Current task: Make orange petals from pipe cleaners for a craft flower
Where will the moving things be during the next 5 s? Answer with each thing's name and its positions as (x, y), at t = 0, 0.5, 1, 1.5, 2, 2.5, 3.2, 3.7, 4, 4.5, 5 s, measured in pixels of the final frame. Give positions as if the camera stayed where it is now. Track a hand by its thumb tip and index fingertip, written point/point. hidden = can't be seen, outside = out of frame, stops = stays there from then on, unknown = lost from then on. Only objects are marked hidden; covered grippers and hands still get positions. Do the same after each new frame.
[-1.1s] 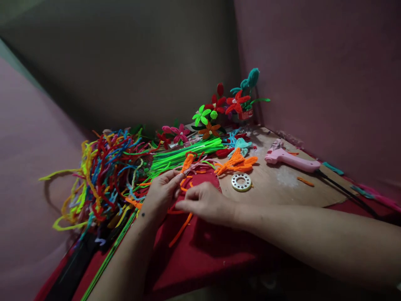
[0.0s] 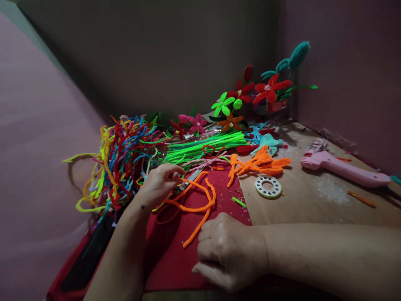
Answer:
orange pipe cleaner: (191, 209) (191, 209) (204, 206) (205, 189) (212, 196) (217, 185) (232, 169) (226, 167) (226, 175) (222, 154) (207, 167)
left hand: (183, 180)/(186, 177) (181, 175)/(184, 177) (193, 207)/(191, 212) (199, 194)/(201, 201) (202, 198)/(209, 197) (210, 198)/(200, 208) (220, 198)/(212, 208) (204, 194)/(206, 200) (201, 192)/(207, 194) (185, 172)/(187, 175) (144, 158)/(147, 165)
right hand: (198, 270)/(214, 268) (198, 267)/(211, 264) (219, 194)/(210, 195) (210, 176)/(211, 184) (219, 181)/(220, 181) (222, 150)/(230, 155) (240, 138)/(242, 131) (243, 135)/(245, 128) (246, 129)/(250, 127) (275, 110)/(283, 107) (248, 132)/(251, 132)

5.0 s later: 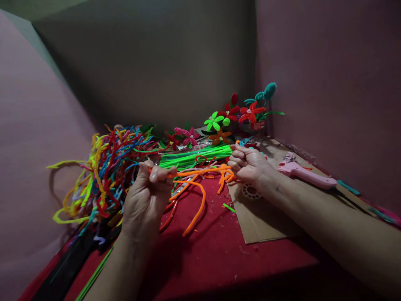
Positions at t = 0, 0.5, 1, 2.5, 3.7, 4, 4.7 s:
orange pipe cleaner: (202, 171) (204, 176) (209, 151) (191, 187) (197, 155) (195, 153) (195, 159)
left hand: (146, 162)/(149, 168) (148, 164)/(156, 171) (219, 156)/(220, 152) (164, 143)/(170, 152) (210, 174)/(212, 168) (210, 170)/(211, 167) (208, 165)/(209, 166)
right hand: (235, 145)/(237, 144) (236, 137)/(237, 139) (216, 160)/(217, 165) (197, 196)/(203, 202) (211, 177)/(214, 189) (211, 176)/(213, 185) (212, 175)/(210, 180)

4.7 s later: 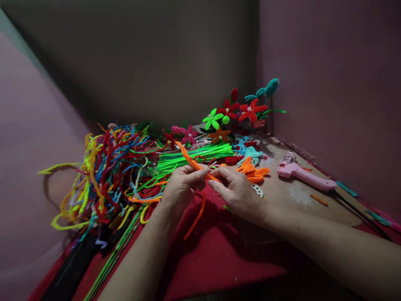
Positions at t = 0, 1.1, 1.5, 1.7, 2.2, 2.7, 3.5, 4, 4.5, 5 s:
orange pipe cleaner: (195, 164) (213, 166) (216, 165) (215, 165) (213, 169) (212, 174) (212, 176) (214, 174) (213, 177) (212, 180)
scissors with red and yellow handles: hidden (162, 209) (162, 209) (162, 209) (162, 209) (162, 209) (165, 197) (172, 202) (180, 208) (188, 207)
left hand: (209, 171)/(209, 171) (211, 178)/(215, 178) (211, 179)/(214, 179) (210, 180)/(213, 178) (211, 178)/(211, 178) (209, 183)/(211, 182) (150, 213)/(148, 214) unknown
right hand: (212, 181)/(211, 186) (221, 177)/(215, 179) (218, 178)/(214, 181) (219, 176)/(215, 180) (215, 176)/(209, 168) (213, 180)/(206, 182) (210, 178)/(211, 181) (212, 176)/(212, 181) (210, 185)/(208, 187) (210, 186)/(206, 186)

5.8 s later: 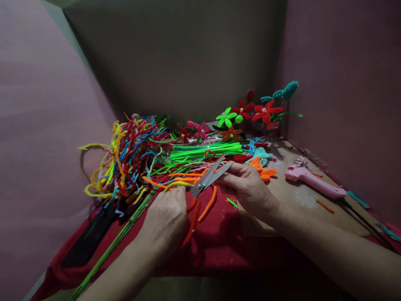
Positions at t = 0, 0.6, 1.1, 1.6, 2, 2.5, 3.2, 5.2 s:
orange pipe cleaner: hidden hidden (216, 172) (217, 147) (212, 159) (210, 170) (206, 165) (211, 177)
long curved orange pipe cleaner: (214, 191) (214, 191) (214, 191) (214, 191) (214, 191) (190, 171) (183, 175) (188, 175)
scissors with red and yellow handles: (195, 191) (199, 190) (179, 180) (176, 190) (174, 197) (170, 190) (158, 204) (158, 204)
left hand: (177, 204)/(183, 204) (184, 201)/(186, 204) (181, 198)/(183, 193) unknown
right hand: (216, 175)/(211, 174) (219, 173)/(216, 174) (218, 173)/(217, 172) (231, 156)/(235, 156) (225, 166)/(230, 165) (222, 170)/(226, 169) (215, 176)/(217, 176) (211, 184)/(211, 184)

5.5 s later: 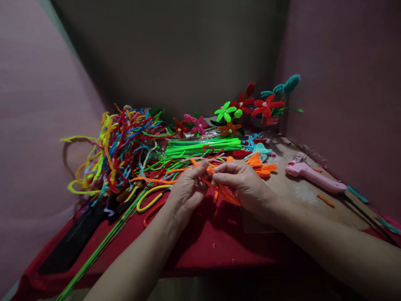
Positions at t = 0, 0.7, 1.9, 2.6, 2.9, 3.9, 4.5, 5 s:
orange pipe cleaner: (212, 173) (221, 169) (224, 178) (224, 186) (224, 189) (229, 189) (226, 189) (217, 169)
long curved orange pipe cleaner: (193, 167) (189, 170) (192, 177) (188, 178) (189, 177) (193, 177) (191, 179) (181, 180)
scissors with red and yellow handles: (154, 200) (154, 200) (160, 203) (188, 193) (191, 192) (198, 189) (196, 191) (181, 191)
right hand: (214, 178)/(214, 178) (223, 167)/(219, 162) (220, 168)/(221, 167) (219, 173)/(216, 170) (217, 178)/(212, 176) (219, 176)/(215, 176) (217, 177)/(215, 179) (221, 173)/(222, 173)

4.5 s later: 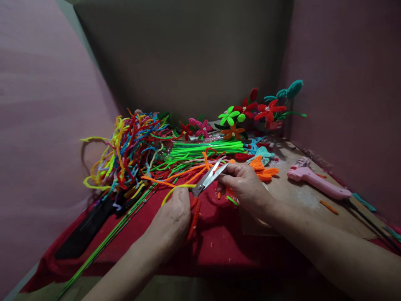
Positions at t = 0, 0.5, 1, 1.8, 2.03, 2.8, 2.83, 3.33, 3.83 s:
orange pipe cleaner: (224, 189) (216, 170) (216, 169) (216, 170) (217, 170) (216, 170) stops
long curved orange pipe cleaner: (192, 178) (182, 178) (190, 178) stops
scissors with red and yellow handles: (197, 191) (182, 189) (191, 193) (192, 195) (186, 192) (190, 194) (190, 194) (190, 195) (183, 200)
left hand: (185, 210)/(189, 203) (174, 206)/(180, 199) (180, 213)/(186, 200) (177, 214)/(182, 209) (174, 208)/(182, 199) (179, 209)/(182, 202) (179, 209)/(182, 203) (174, 214)/(180, 208) (172, 212)/(175, 210)
right hand: (216, 178)/(214, 179) (219, 174)/(221, 174) (218, 178)/(216, 181) (217, 177)/(215, 181) (217, 174)/(217, 177) (216, 179)/(213, 182) (216, 179)/(213, 182) (215, 179)/(215, 183) (217, 180)/(217, 181)

